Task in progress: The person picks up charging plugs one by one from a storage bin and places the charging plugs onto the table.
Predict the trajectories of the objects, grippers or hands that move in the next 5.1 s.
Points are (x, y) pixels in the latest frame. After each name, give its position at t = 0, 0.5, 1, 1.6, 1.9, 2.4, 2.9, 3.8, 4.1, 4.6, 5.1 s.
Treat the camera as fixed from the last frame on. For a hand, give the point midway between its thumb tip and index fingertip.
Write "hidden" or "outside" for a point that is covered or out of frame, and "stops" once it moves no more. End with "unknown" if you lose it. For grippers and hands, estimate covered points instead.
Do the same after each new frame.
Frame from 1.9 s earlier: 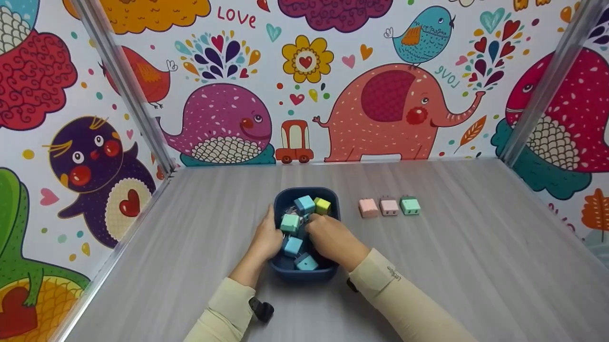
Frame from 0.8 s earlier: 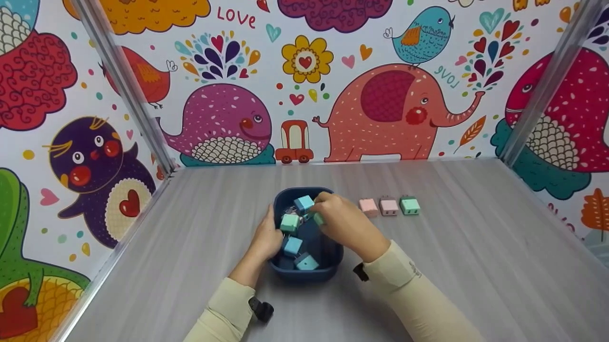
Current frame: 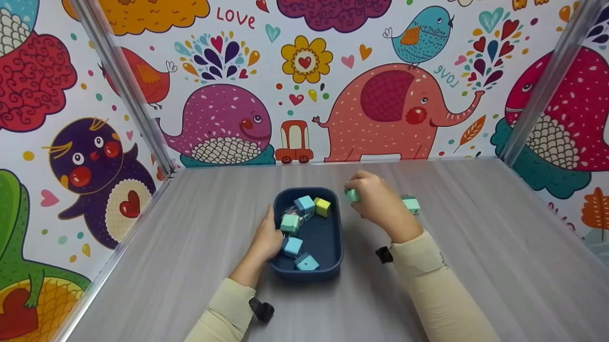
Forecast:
green charging plug: (352, 195) (379, 188) (409, 191) (427, 198) (426, 200) stops
right hand: (348, 202) (374, 194) (405, 196) (421, 201) (422, 203) (419, 209) (423, 210) (425, 207) (422, 198) (398, 192) (354, 212)

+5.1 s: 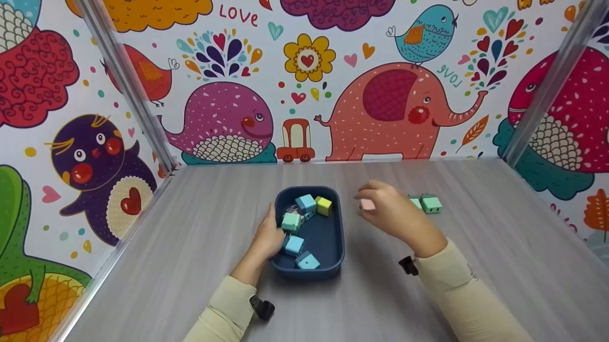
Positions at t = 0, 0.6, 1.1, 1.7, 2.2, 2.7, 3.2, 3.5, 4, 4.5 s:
blue charging plug: (307, 261) (307, 261) hidden hidden hidden hidden hidden hidden (312, 245) (314, 238)
right hand: (355, 212) (310, 246) (292, 263) (302, 264) (312, 255) (311, 246) (309, 244) (310, 246) (311, 248) (310, 243)

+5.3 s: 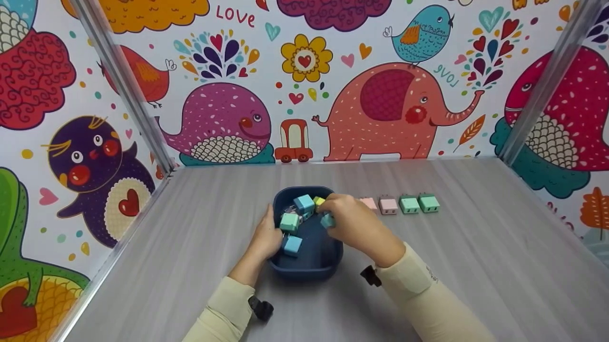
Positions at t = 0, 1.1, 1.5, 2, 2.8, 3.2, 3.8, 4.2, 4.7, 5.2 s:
blue charging plug: (327, 221) (375, 193) (394, 187) (422, 182) (454, 181) (452, 190) (449, 200) stops
right hand: (322, 226) (367, 200) (389, 192) (415, 187) (448, 186) (447, 196) (446, 205) stops

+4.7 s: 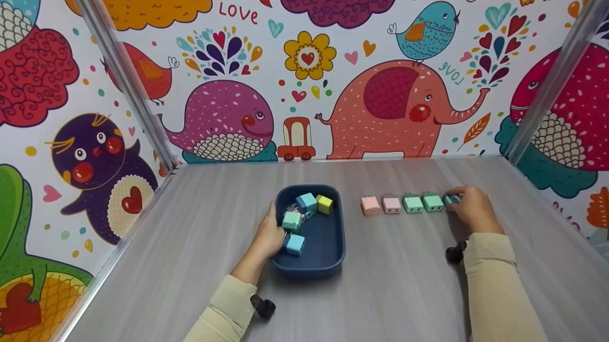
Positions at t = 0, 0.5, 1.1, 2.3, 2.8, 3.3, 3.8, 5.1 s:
right hand: (448, 205) (447, 205) (448, 202) (384, 183) (342, 210) (312, 237) (296, 251) (305, 248)

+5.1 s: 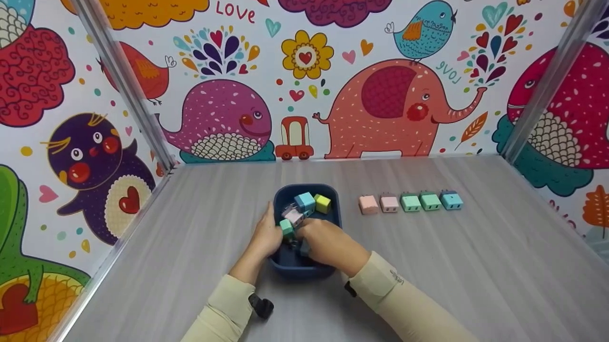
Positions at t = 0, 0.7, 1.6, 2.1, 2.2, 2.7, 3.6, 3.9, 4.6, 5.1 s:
blue charging plug: (304, 248) (308, 249) (311, 244) (312, 241) (313, 238) (324, 224) (359, 206) (364, 208) (371, 229) (373, 231)
right hand: (303, 247) (303, 252) (308, 252) (308, 245) (309, 243) (319, 230) (355, 213) (362, 216) (367, 225) (365, 227)

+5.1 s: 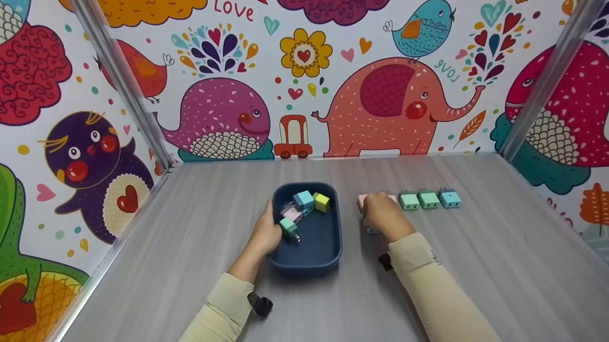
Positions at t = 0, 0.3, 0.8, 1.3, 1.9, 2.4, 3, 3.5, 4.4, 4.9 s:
right hand: (363, 226) (363, 224) (363, 223) (363, 223) (362, 203) (331, 211) (316, 217) (306, 215) (294, 212) (295, 209)

